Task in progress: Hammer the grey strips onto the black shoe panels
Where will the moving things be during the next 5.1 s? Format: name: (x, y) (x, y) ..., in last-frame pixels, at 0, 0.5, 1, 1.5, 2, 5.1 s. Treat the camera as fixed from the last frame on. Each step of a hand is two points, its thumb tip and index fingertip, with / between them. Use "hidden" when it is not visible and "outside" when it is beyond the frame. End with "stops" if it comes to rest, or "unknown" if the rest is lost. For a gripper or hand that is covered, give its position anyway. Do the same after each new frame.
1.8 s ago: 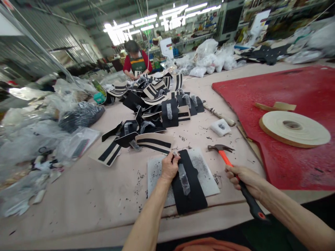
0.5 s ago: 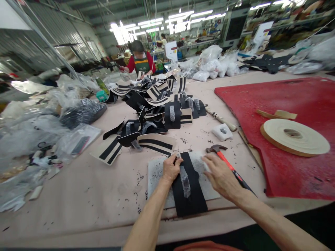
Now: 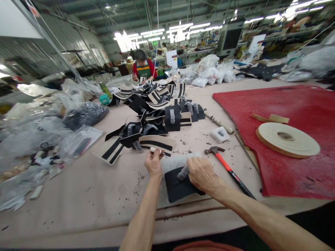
claw hammer with orange and black handle: (228, 169) (228, 169) (228, 169) (228, 169) (224, 164) (228, 176)
small punch tool with white wrapping: (154, 151) (164, 156) (170, 157) (173, 158) (176, 158) hidden
black panel with grey strip: (183, 181) (185, 185) (183, 189) (184, 189) (184, 189) (185, 161)
left hand: (159, 148)/(159, 150) (168, 156)/(168, 158) (173, 157)/(174, 157) (175, 159)/(175, 158) (176, 161)/(179, 161) unknown
right hand: (193, 169)/(190, 169) (177, 172)/(184, 161) (171, 175)/(177, 172) (173, 175)/(178, 172) (217, 167)/(220, 164) unknown

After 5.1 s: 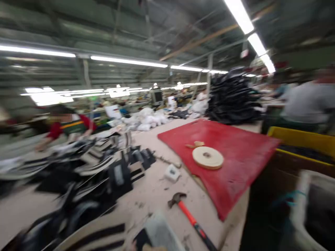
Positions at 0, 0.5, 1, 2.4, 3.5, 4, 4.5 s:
claw hammer with orange and black handle: (193, 222) (193, 222) (193, 222) (193, 222) (193, 222) (184, 213) (181, 221)
small punch tool with white wrapping: hidden outside hidden outside outside (122, 249) outside
black panel with grey strip: (142, 241) (129, 249) hidden hidden hidden hidden hidden
black panel with grey strip: (94, 236) (94, 236) (94, 236) outside outside stops

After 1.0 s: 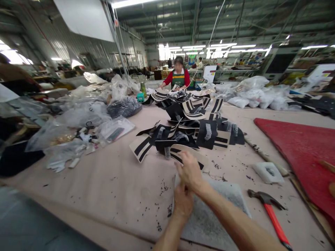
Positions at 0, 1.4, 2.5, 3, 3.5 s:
claw hammer with orange and black handle: (277, 227) (277, 227) (277, 227) (274, 219) (277, 224)
small punch tool with white wrapping: hidden (191, 184) (205, 177) (210, 180) (211, 181)
black panel with grey strip: (188, 155) (217, 224) (216, 221) (217, 223) (218, 224)
right hand: (176, 167)/(176, 159) (221, 212)/(218, 201) (211, 210)/(209, 203) (265, 222)/(267, 213) (282, 213)/(281, 225)

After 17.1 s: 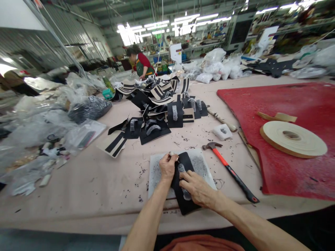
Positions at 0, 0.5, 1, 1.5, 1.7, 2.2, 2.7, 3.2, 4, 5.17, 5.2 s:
claw hammer with orange and black handle: (229, 168) (229, 168) (229, 168) (229, 168) (229, 168) (229, 168) (226, 169) (220, 140) (229, 164) stops
small punch tool with white wrapping: (172, 155) (150, 151) (171, 152) (175, 152) (176, 153) (178, 153) (180, 156) (180, 156) (180, 156) hidden hidden
black panel with grey strip: (186, 183) (181, 169) (187, 182) (186, 182) (187, 182) (187, 182) (186, 184) (186, 183) (185, 183) hidden hidden
left hand: (177, 155)/(178, 158) (155, 149)/(155, 150) (175, 153)/(175, 152) (178, 152)/(177, 152) (178, 153)/(178, 153) (181, 155)/(181, 156) (182, 158)/(184, 158) (181, 158)/(184, 158) (181, 159)/(184, 159) (160, 162)/(161, 163) (159, 161)/(161, 163)
right hand: (189, 187)/(182, 187) (192, 163)/(191, 159) (182, 165)/(184, 161) (178, 170)/(182, 166) (179, 170)/(182, 166) (195, 165)/(196, 162) (220, 162)/(221, 167) (216, 146)/(222, 152) (207, 169)/(203, 161) (126, 160)/(119, 152) (134, 151)/(128, 143)

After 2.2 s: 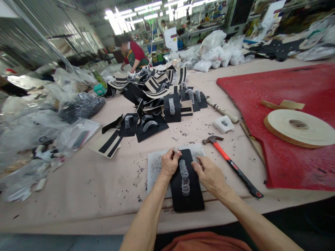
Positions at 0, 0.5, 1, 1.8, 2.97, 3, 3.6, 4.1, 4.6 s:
claw hammer with orange and black handle: (229, 161) (229, 166) (223, 136) (231, 160) stops
small punch tool with white wrapping: (176, 151) (178, 154) (179, 154) (178, 153) hidden hidden (154, 157) (155, 157) (175, 147)
black panel with grey strip: (151, 127) (151, 127) (151, 127) (151, 127) (151, 127) (151, 127) (152, 131) (185, 176) (187, 178)
left hand: (179, 153)/(180, 153) (180, 156)/(183, 155) (180, 156)/(183, 155) (180, 157)/(183, 157) (157, 161)/(158, 162) (157, 161)/(158, 162) (157, 158)/(158, 161) (158, 158)/(159, 160) (178, 147)/(178, 146)
right hand: (195, 163)/(196, 159) (222, 158)/(223, 163) (219, 144)/(225, 151) (208, 167)/(203, 157) (119, 162)/(111, 154) (127, 152)/(120, 144) (147, 126)/(151, 124) (178, 167)/(180, 161) (180, 169)/(182, 164)

